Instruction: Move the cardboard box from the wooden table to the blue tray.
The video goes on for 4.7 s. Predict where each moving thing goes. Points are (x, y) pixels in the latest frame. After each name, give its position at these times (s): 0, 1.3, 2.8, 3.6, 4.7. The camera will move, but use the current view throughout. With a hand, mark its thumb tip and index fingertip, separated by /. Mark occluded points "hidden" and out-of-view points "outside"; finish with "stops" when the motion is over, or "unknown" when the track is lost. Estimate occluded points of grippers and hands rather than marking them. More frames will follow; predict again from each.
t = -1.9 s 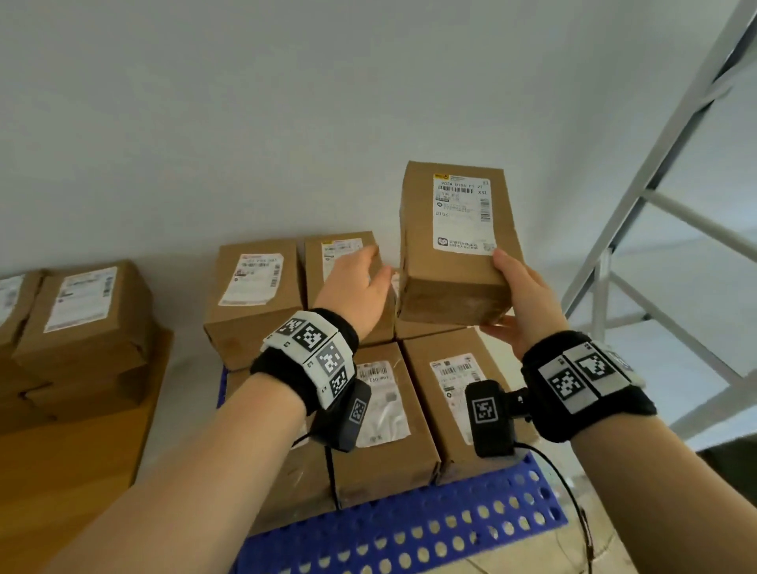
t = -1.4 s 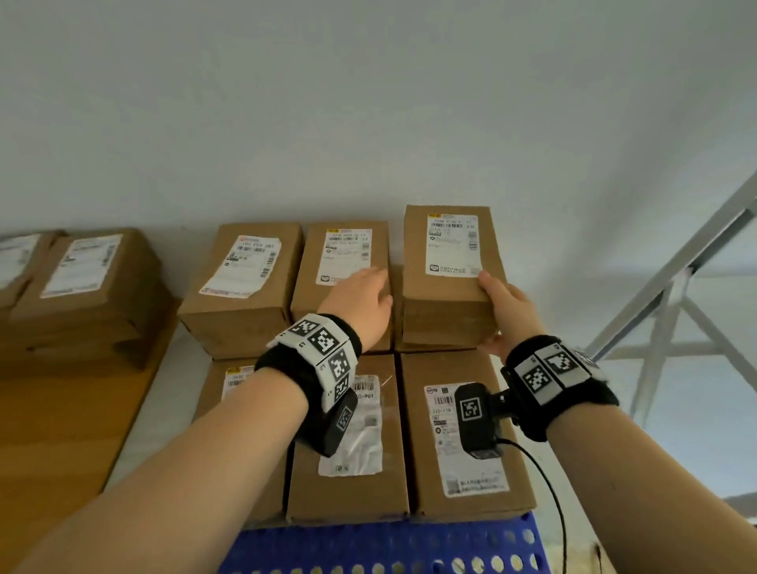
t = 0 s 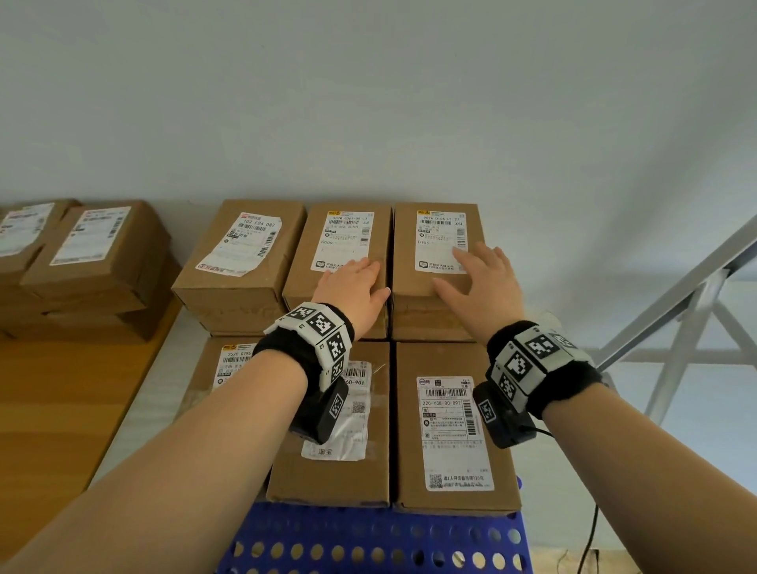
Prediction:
cardboard box with yellow-marked label: (438, 257) (440, 273) stops
left hand: (388, 284)/(376, 256) (377, 266)/(373, 242) outside outside outside
right hand: (437, 276)/(457, 243) (432, 275)/(448, 251) outside outside outside

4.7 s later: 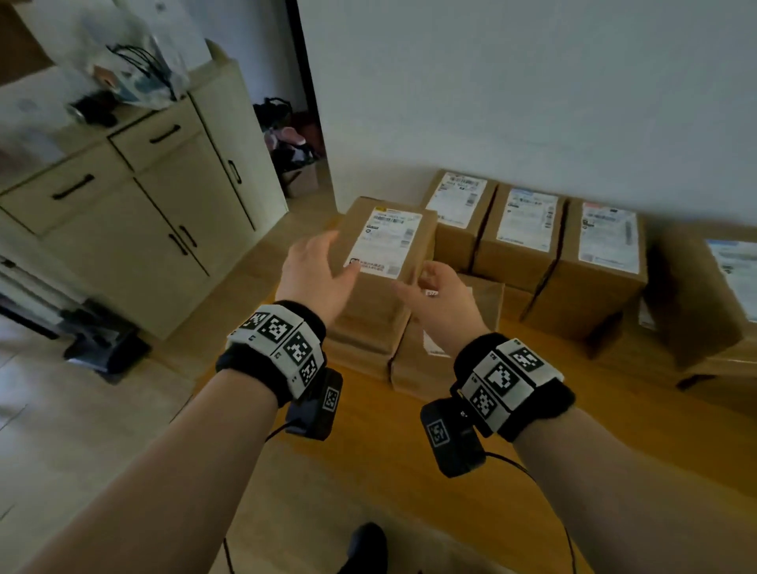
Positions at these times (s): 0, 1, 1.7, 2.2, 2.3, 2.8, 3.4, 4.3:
cardboard box with yellow-marked label: (378, 266) (598, 275) outside hidden hidden outside outside outside
left hand: (358, 260)/(336, 227) (652, 357)/(548, 290) unknown
right hand: (392, 279)/(420, 259) (701, 366)/(713, 297) unknown

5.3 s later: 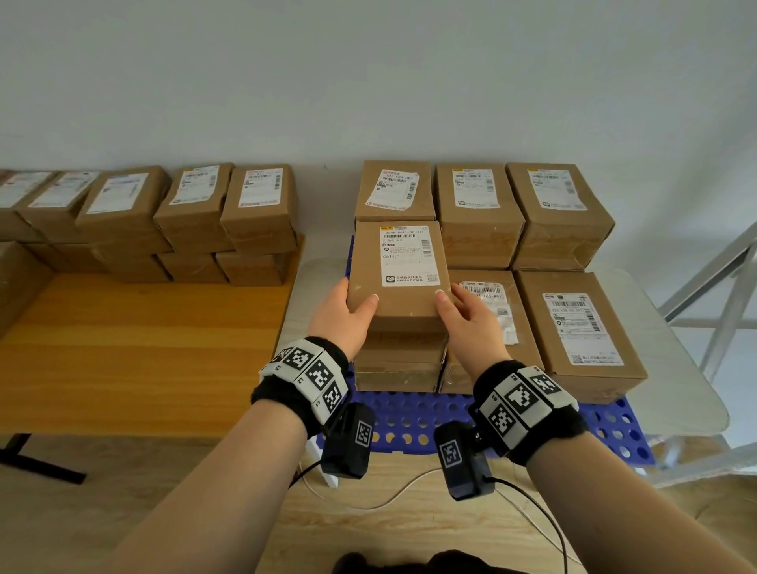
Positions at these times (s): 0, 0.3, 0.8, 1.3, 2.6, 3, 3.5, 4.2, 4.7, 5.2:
cardboard box with yellow-marked label: (399, 282) (384, 269) stops
creased cardboard box with crooked label: (19, 282) (19, 282) (19, 282) (19, 282) (19, 282) (13, 299) (19, 308) (92, 231) (213, 237) (467, 221)
left hand: (375, 292)/(365, 278) (370, 286)/(336, 265) (277, 315)/(262, 292) outside outside outside outside outside (93, 276)/(117, 222) (390, 259)/(383, 199)
right hand: (439, 291)/(451, 279) (447, 282)/(463, 272) (359, 303)/(352, 274) outside outside outside/(2, 300) outside/(20, 314) (27, 268)/(101, 259) (159, 295)/(227, 280) (494, 274)/(533, 261)

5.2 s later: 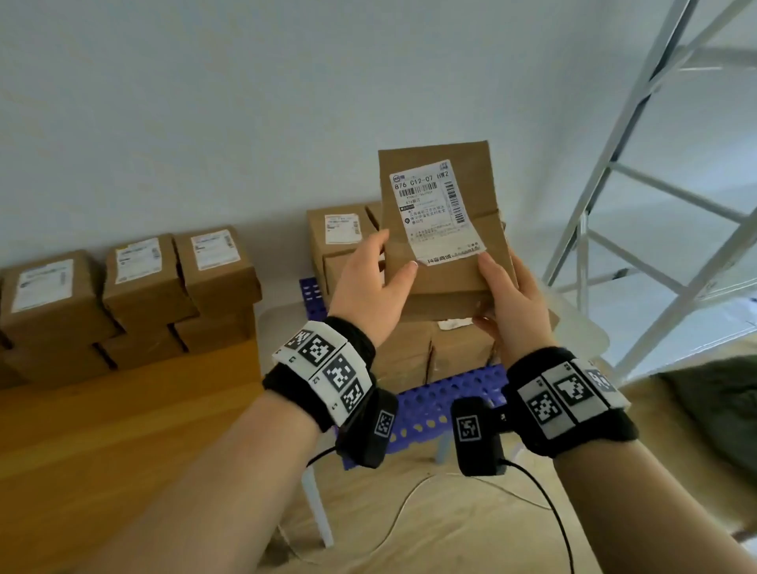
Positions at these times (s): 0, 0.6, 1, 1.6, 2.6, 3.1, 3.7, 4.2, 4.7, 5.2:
creased cardboard box with crooked label: (444, 227) (473, 230) (471, 250) (448, 281) stops
left hand: (413, 259)/(389, 222) (437, 248)/(427, 245) (436, 271)/(421, 265) (423, 289)/(414, 274) (426, 293)/(411, 278) (431, 288)/(415, 275) (399, 298)/(392, 282) (91, 438)/(110, 406) outside outside
right hand: (480, 252)/(491, 244) (516, 238)/(513, 248) (516, 244)/(512, 255) (489, 274)/(481, 291) (472, 283)/(475, 267) (479, 272)/(475, 260) (446, 286)/(430, 284) (184, 395)/(162, 397) outside outside

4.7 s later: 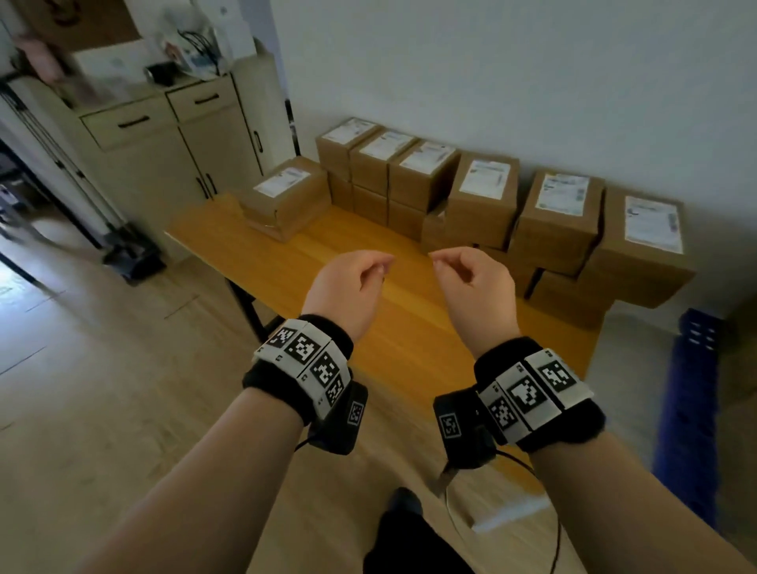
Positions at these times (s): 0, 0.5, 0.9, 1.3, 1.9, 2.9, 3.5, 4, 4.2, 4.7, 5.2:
cardboard box with blue-marked label: (285, 195) (285, 195) (285, 195) (287, 193) (298, 198) (548, 370) outside hidden hidden outside outside
left hand: (378, 263)/(394, 253) (321, 169)/(337, 167) (276, 162)/(286, 159) (270, 190)/(259, 186) (274, 191)/(264, 191) (474, 384)/(472, 349) unknown
right hand: (441, 259)/(429, 254) (369, 171)/(363, 169) (306, 176)/(310, 174) (279, 190)/(302, 190) (295, 203)/(316, 199) (570, 429)/(654, 397) unknown

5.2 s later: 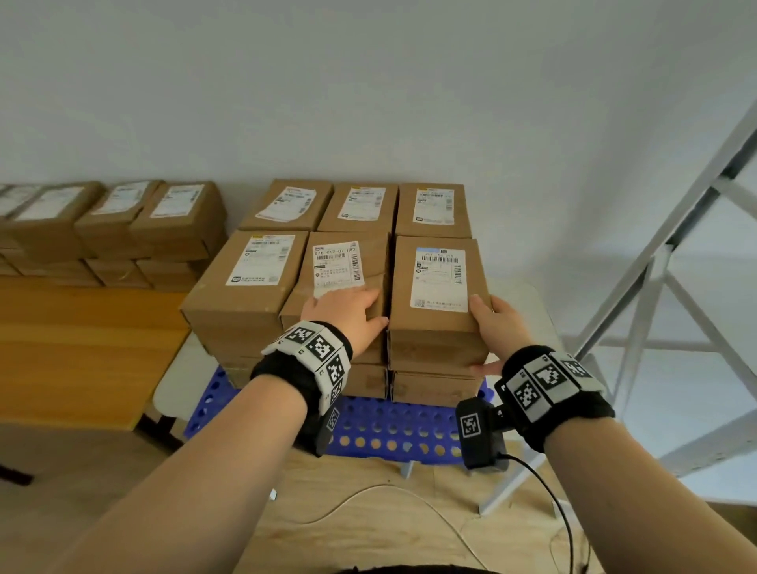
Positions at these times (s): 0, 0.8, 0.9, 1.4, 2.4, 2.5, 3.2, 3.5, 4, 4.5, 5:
cardboard box with blue-marked label: (436, 298) (440, 298) (440, 298) (461, 287) stops
cardboard box with red-marked label: (180, 219) (180, 219) (180, 219) (180, 219) (180, 219) (180, 219) (180, 219) (180, 219) (180, 219) (174, 213) (145, 169)
left hand: (387, 311)/(378, 289) (391, 301)/(381, 277) (389, 298)/(380, 274) (332, 294)/(318, 269) (295, 266)/(302, 247) (273, 262)/(287, 244) (14, 256)/(33, 230) outside (87, 202)/(92, 196) (138, 214)/(143, 225) (77, 176)/(91, 162)
right hand: (472, 296)/(473, 297) (472, 298)/(474, 310) (468, 296)/(485, 306) (352, 300)/(373, 271) (317, 287)/(334, 263) (302, 290)/(316, 257) (75, 259)/(111, 230) (19, 217)/(75, 199) (146, 190)/(184, 199) (173, 212)/(194, 219) (150, 177)/(184, 177)

